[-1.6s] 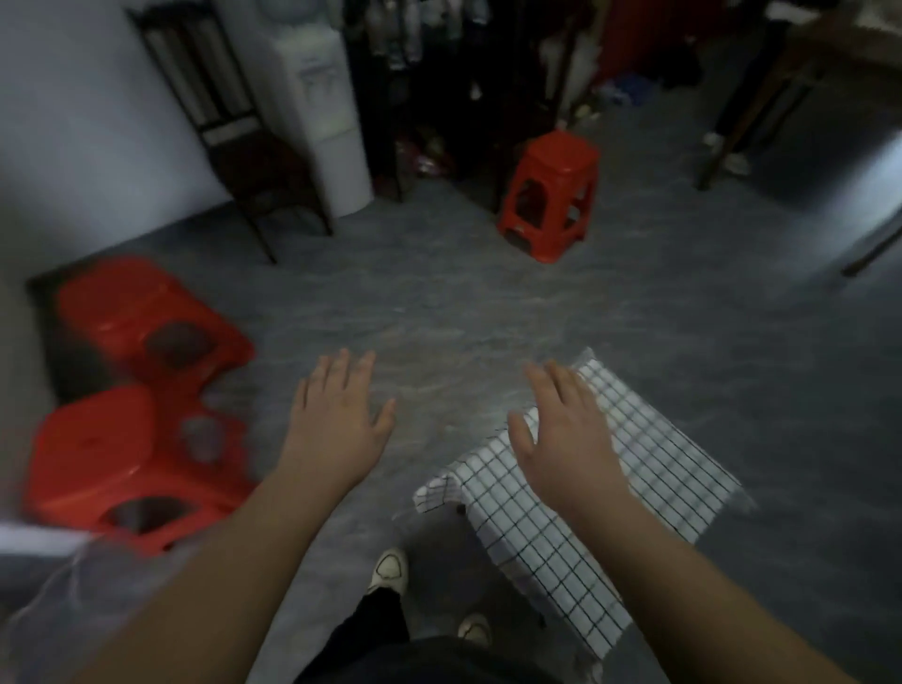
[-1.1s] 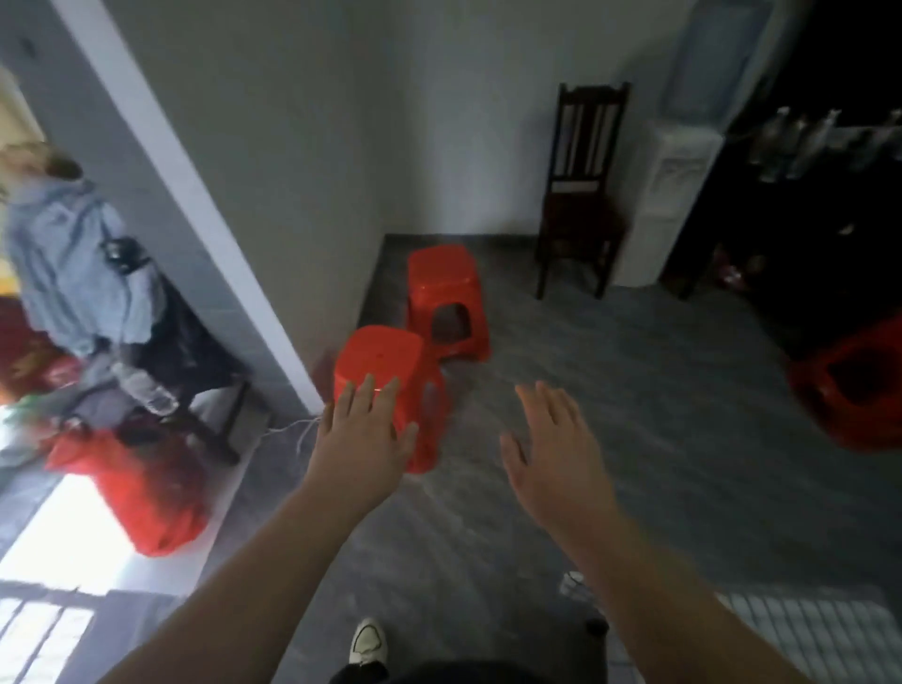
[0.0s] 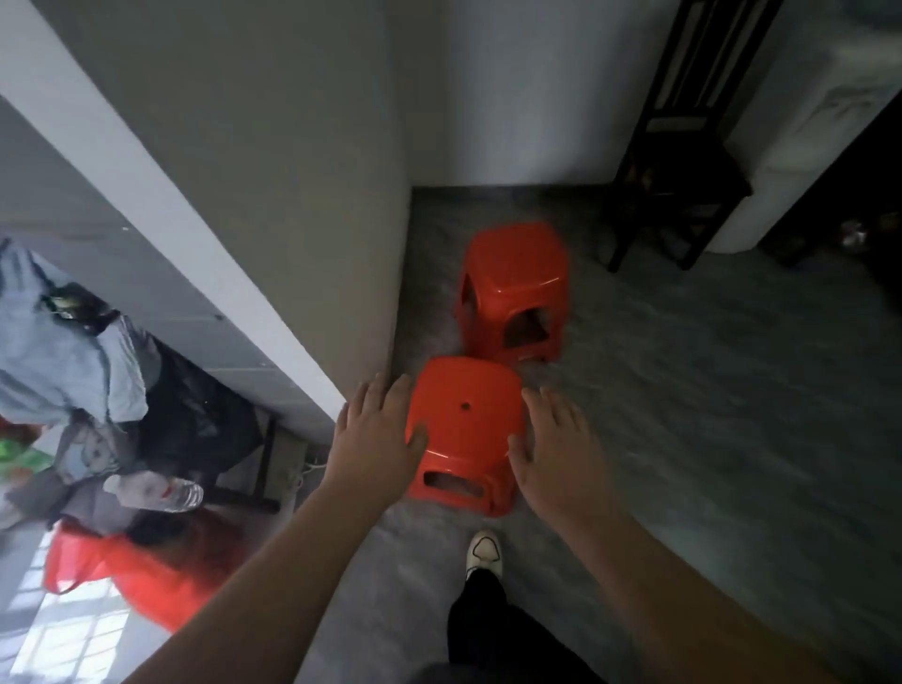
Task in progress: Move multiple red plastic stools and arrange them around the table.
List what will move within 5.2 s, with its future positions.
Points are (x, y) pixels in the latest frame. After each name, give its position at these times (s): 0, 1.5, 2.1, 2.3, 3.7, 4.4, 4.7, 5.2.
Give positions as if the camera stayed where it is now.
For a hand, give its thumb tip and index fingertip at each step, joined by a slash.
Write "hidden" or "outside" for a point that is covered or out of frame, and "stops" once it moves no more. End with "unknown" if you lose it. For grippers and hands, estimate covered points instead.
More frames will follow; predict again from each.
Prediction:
plain red plastic stool: (465, 427) (488, 379) (605, 365) (659, 444) outside outside outside outside
left hand: (420, 419)/(399, 374) (445, 331)/(413, 309) (532, 263)/(538, 190) (603, 346)/(622, 258) outside outside outside outside
right hand: (513, 435)/(530, 388) (509, 346)/(561, 331) (620, 379)/(749, 365) (694, 503)/(868, 525) unknown

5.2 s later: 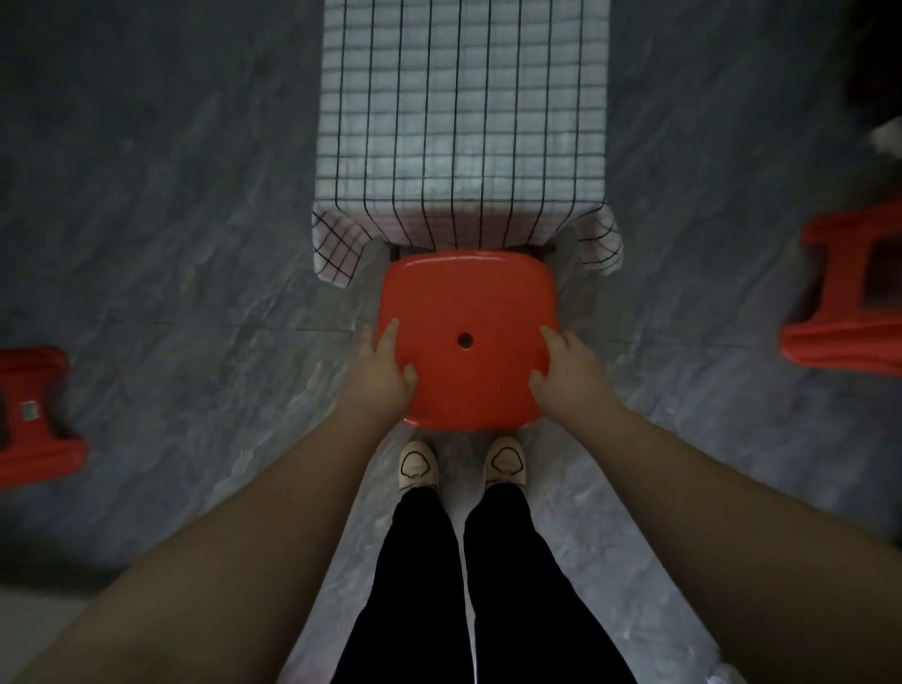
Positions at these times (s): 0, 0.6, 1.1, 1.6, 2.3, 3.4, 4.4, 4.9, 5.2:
plain red plastic stool: (465, 340) (434, 333) stops
red stool with floral seat: (848, 292) (848, 292) (848, 292) (848, 292) (848, 292) outside outside outside outside
left hand: (410, 362)/(388, 316) outside unknown

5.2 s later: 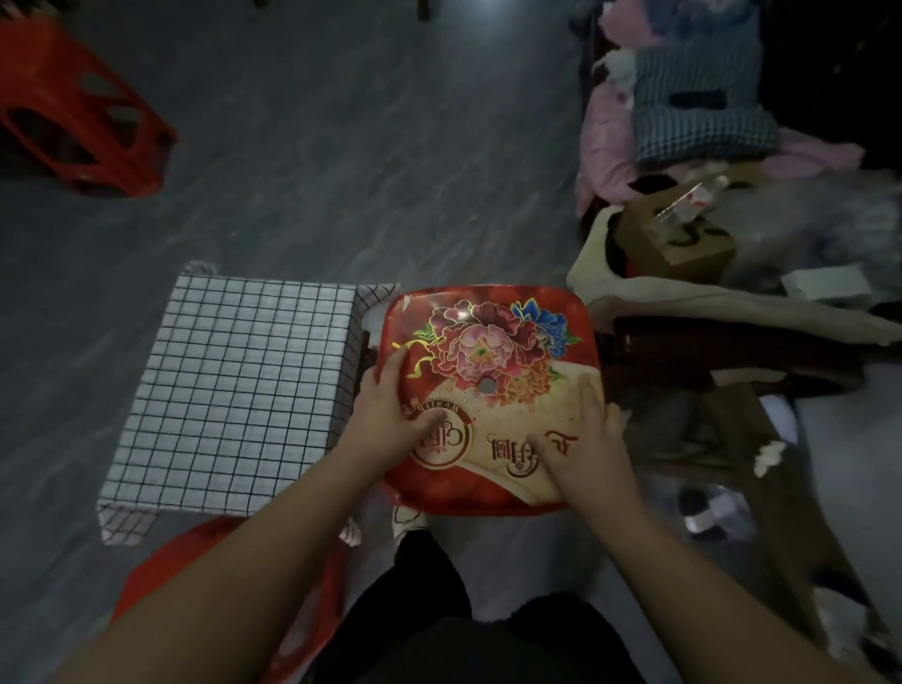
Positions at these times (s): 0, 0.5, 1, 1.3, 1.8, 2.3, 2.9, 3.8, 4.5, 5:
red stool with floral seat: (488, 396) (465, 417) stops
left hand: (447, 411)/(402, 339) (431, 411)/(409, 363) (424, 415)/(411, 371) (397, 384)/(375, 354) (143, 584)/(71, 550) unknown
right hand: (531, 433)/(588, 374) (480, 420)/(515, 386) (480, 428)/(506, 397) (479, 402)/(490, 371) (268, 510)/(262, 431) outside unknown

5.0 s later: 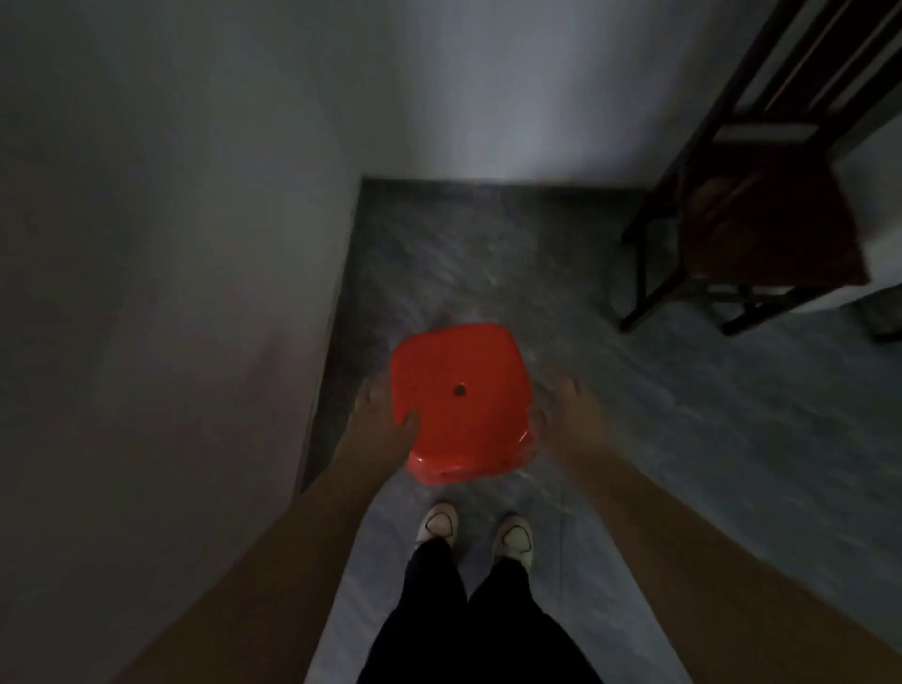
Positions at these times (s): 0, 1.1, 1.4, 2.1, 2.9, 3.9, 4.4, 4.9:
plain red plastic stool: (462, 399) (471, 333) (473, 287) outside outside outside outside outside
left hand: (419, 409)/(382, 376) (377, 317)/(336, 271) (221, 263)/(163, 143) unknown
right hand: (526, 403)/(544, 381) (512, 324)/(584, 280) (553, 302)/(734, 175) unknown

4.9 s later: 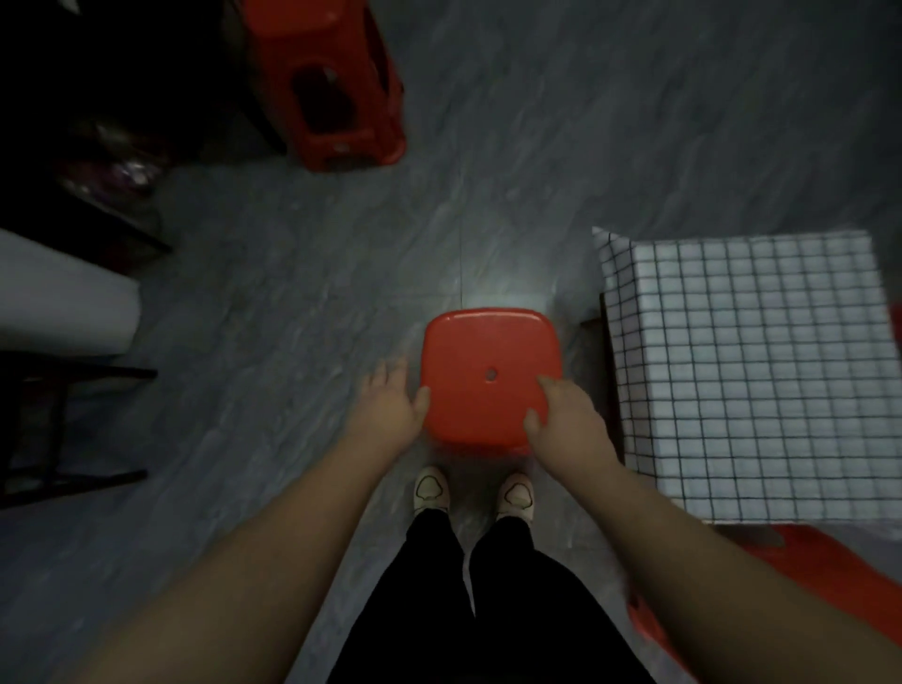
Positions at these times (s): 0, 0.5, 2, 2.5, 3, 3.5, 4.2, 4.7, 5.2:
red stool with embossed seat: (324, 78) (324, 78) (324, 78) (324, 78) (324, 78) (337, 65) outside outside outside
left hand: (425, 383)/(397, 354) (293, 384)/(251, 313) outside outside outside outside outside outside outside
right hand: (529, 413)/(541, 379) (495, 397)/(512, 289) outside outside outside outside outside outside outside

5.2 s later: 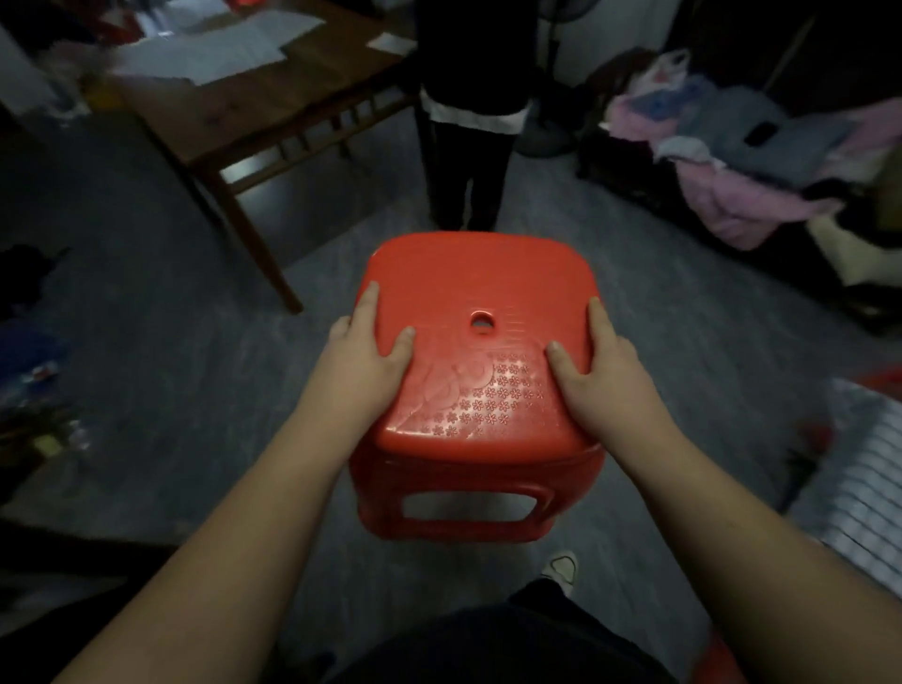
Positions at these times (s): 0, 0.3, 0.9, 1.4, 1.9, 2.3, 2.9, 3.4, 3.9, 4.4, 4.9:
red stool with embossed seat: (479, 367) (629, 317) (792, 291) (768, 328) (712, 384) (699, 392) (691, 394) (681, 385) (642, 359) (623, 358) (626, 356)
left hand: (410, 325)/(370, 274) (616, 252)/(583, 203) (806, 202)/(793, 162) (778, 271)/(773, 235) (716, 347)/(716, 316) (703, 356)/(701, 326) (696, 360)/(699, 330) (684, 350)/(686, 321) (636, 324)/(642, 296) (617, 323)/(619, 296) (620, 320)/(623, 294)
right hand: (550, 341)/(600, 291) (745, 288)/(801, 254) outside (843, 308)/outside (765, 376)/(811, 371) (748, 386)/(788, 381) (742, 388)/(786, 381) (729, 380)/(772, 374) (678, 350)/(717, 343) (657, 348)/(692, 340) (660, 347)/(696, 340)

